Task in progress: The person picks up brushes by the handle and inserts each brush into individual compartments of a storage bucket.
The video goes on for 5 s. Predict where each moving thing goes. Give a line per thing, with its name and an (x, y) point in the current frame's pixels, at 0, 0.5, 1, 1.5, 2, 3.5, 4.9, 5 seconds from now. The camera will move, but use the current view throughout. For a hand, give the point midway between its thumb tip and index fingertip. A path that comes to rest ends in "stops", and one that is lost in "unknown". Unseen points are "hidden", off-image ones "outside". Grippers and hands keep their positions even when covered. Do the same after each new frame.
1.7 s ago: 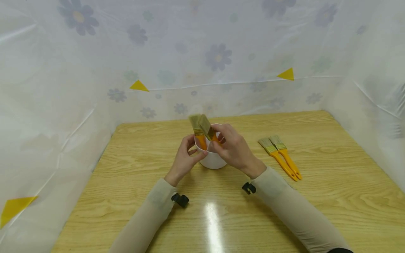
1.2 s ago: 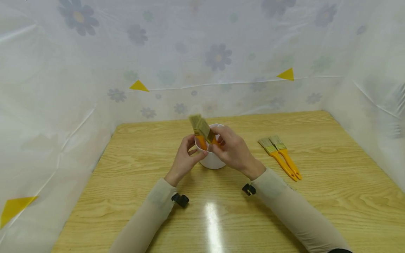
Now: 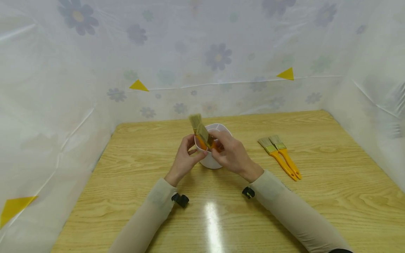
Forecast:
right hand: (212, 141) (212, 141) (208, 143) (206, 146) (208, 144) (211, 145) (231, 141) (232, 141)

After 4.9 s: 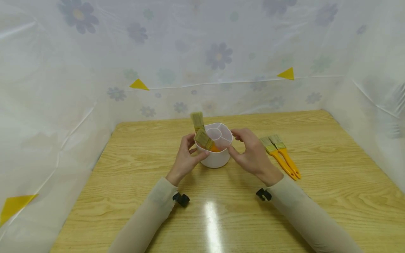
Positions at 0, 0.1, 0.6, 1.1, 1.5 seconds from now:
right hand: (231, 140) (232, 140) (239, 140) (247, 137) (251, 136)

